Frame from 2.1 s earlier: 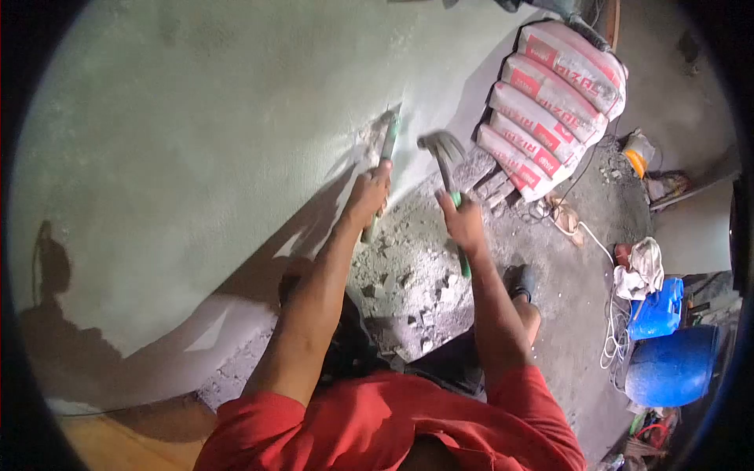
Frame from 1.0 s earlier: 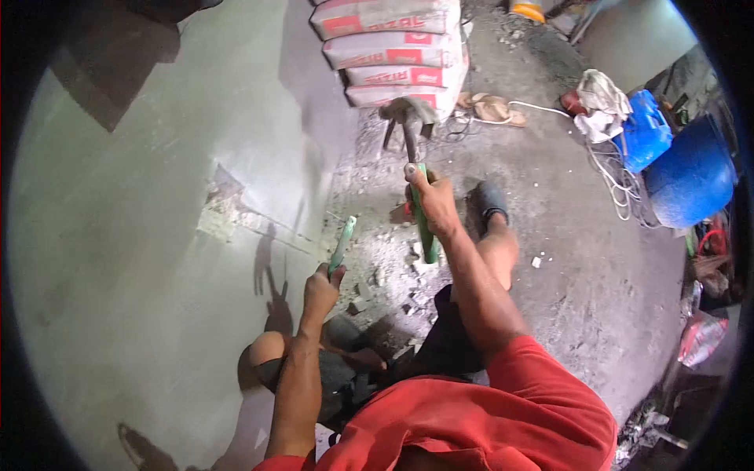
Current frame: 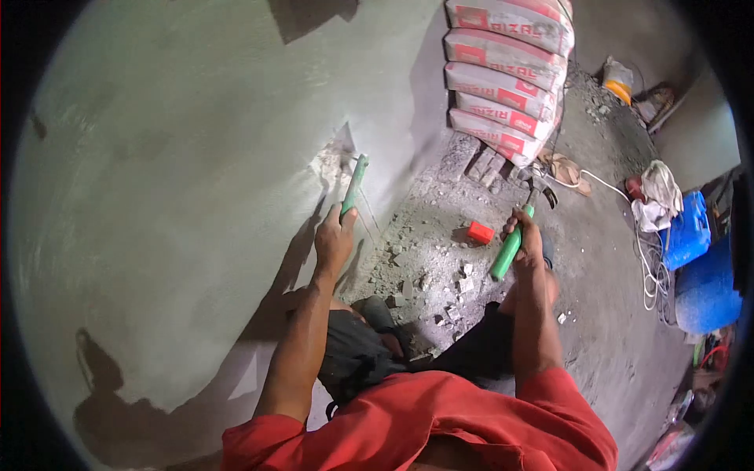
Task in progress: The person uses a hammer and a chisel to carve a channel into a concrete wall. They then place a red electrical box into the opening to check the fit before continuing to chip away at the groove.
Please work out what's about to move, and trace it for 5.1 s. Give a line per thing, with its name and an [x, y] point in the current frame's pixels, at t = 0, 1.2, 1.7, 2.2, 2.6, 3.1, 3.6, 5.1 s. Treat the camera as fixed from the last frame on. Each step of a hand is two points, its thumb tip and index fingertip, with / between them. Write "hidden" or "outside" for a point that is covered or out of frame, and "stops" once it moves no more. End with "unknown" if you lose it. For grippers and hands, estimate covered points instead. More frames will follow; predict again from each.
claw hammer with green handle: [522, 224] [447, 215] [418, 202] [403, 214] [388, 211] [393, 198] [422, 203] [410, 210]
green-handled chisel: [350, 200] [349, 189] [353, 191] [354, 190] [354, 189] [350, 181] [350, 183] [353, 187]
left hand: [356, 207]/[346, 207] [350, 192]/[344, 203] [356, 194]/[344, 202] [358, 193]/[347, 203] [358, 189]/[347, 200] [345, 186]/[348, 198] [352, 184]/[350, 198] [358, 189]/[360, 199]
right hand: [516, 207]/[516, 215] [426, 223]/[426, 217] [400, 205]/[401, 218] [390, 206]/[385, 223] [390, 204]/[383, 221] [387, 192]/[385, 214] [416, 203]/[410, 223] [402, 226]/[408, 227]

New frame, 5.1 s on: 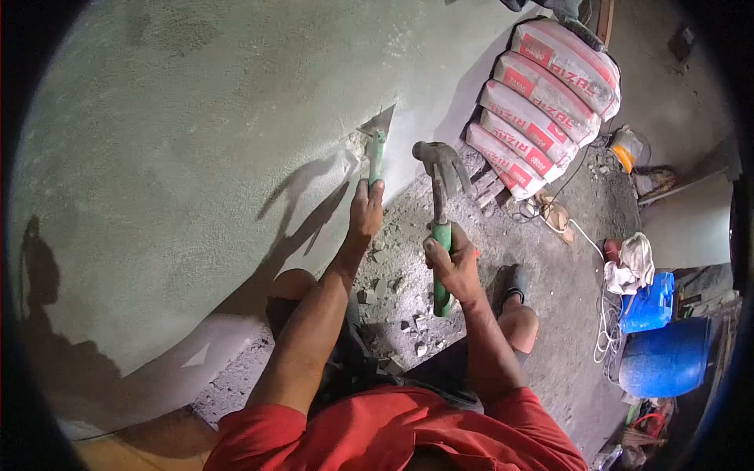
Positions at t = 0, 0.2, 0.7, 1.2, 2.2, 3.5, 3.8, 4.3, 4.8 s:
claw hammer with green handle: [441, 221] [433, 246] [426, 239] [402, 197] [398, 202] [477, 236] [457, 227] [457, 225] [454, 233]
left hand: [381, 178]/[376, 189] [378, 171]/[380, 184] [381, 178]/[381, 178] [379, 186]/[377, 177] [379, 191]/[371, 176] [375, 170]/[357, 170] [374, 171]/[355, 173] [377, 167]/[361, 176] [376, 166]/[368, 182]
right hand: [430, 236]/[431, 238] [425, 257]/[434, 256] [415, 249]/[428, 245] [389, 212]/[414, 204] [386, 215]/[411, 209] [473, 236]/[464, 246] [437, 229]/[432, 232] [432, 223]/[429, 227] [421, 220]/[422, 217]

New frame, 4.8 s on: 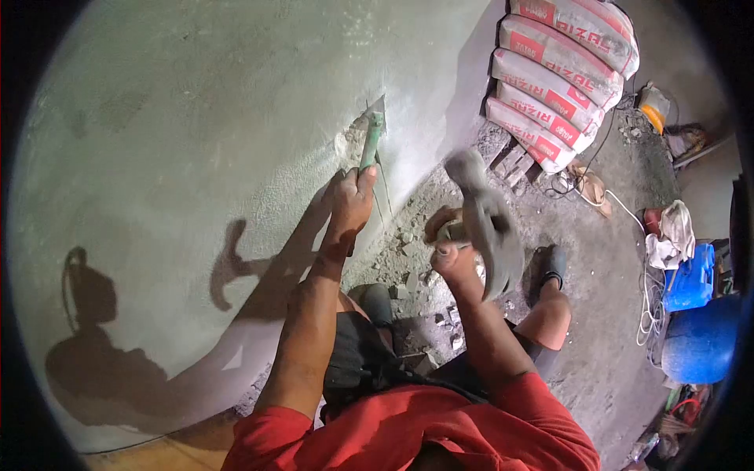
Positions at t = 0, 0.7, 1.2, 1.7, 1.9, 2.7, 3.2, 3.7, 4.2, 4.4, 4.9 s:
claw hammer with green handle: [462, 231] [474, 221] [440, 192] [470, 227] [472, 225] [452, 213] [423, 207] [462, 230] [446, 200] [440, 176] [461, 167]
green-handled chisel: [368, 161] [365, 164] [363, 167] [393, 181] [376, 174] [380, 169] [385, 166] [378, 165] [377, 157] stops
left hand: [372, 166]/[369, 182] [368, 164]/[368, 181] [370, 162]/[372, 186] [398, 188]/[381, 193] [382, 174]/[365, 182] [388, 172]/[368, 181] [396, 173]/[374, 173] [383, 172]/[367, 172] [383, 160]/[366, 169] [385, 154]/[366, 163] [386, 152]/[367, 163]
right hand: [422, 221]/[426, 216] [436, 216]/[443, 215] [408, 191]/[422, 186] [454, 229]/[459, 233] [466, 228]/[459, 236] [452, 202]/[428, 213] [427, 189]/[413, 215] [464, 219]/[447, 240] [438, 191]/[428, 206] [433, 169]/[426, 189] [453, 157]/[444, 181]

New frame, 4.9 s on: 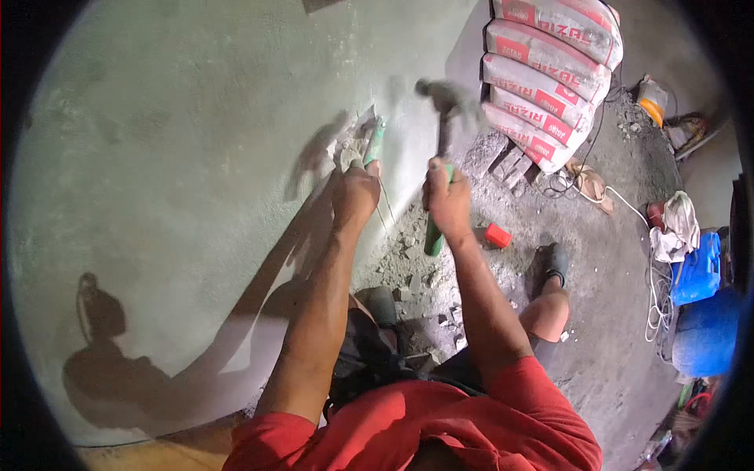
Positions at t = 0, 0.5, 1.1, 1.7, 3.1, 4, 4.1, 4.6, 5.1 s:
claw hammer with green handle: [442, 165] [461, 168] [474, 215] [467, 211] [445, 223] [383, 214] [391, 220] [455, 203] [465, 209]
green-handled chisel: [371, 159] [372, 157] [375, 188] [371, 168] [362, 180] [366, 182] [366, 181] [382, 176] [375, 163]
left hand: [376, 156]/[361, 168] [379, 156]/[364, 169] [379, 193]/[380, 204] [376, 170]/[360, 173] [367, 179]/[366, 190] [381, 193]/[376, 195] [381, 195]/[380, 200] [387, 178]/[377, 189] [380, 165]/[374, 174]
right hand: [433, 157]/[428, 180] [447, 157]/[438, 180] [476, 201]/[460, 227] [473, 202]/[445, 218] [428, 228]/[435, 231] [376, 222]/[403, 206] [385, 217]/[407, 199] [441, 208]/[449, 214] [458, 212]/[453, 223]

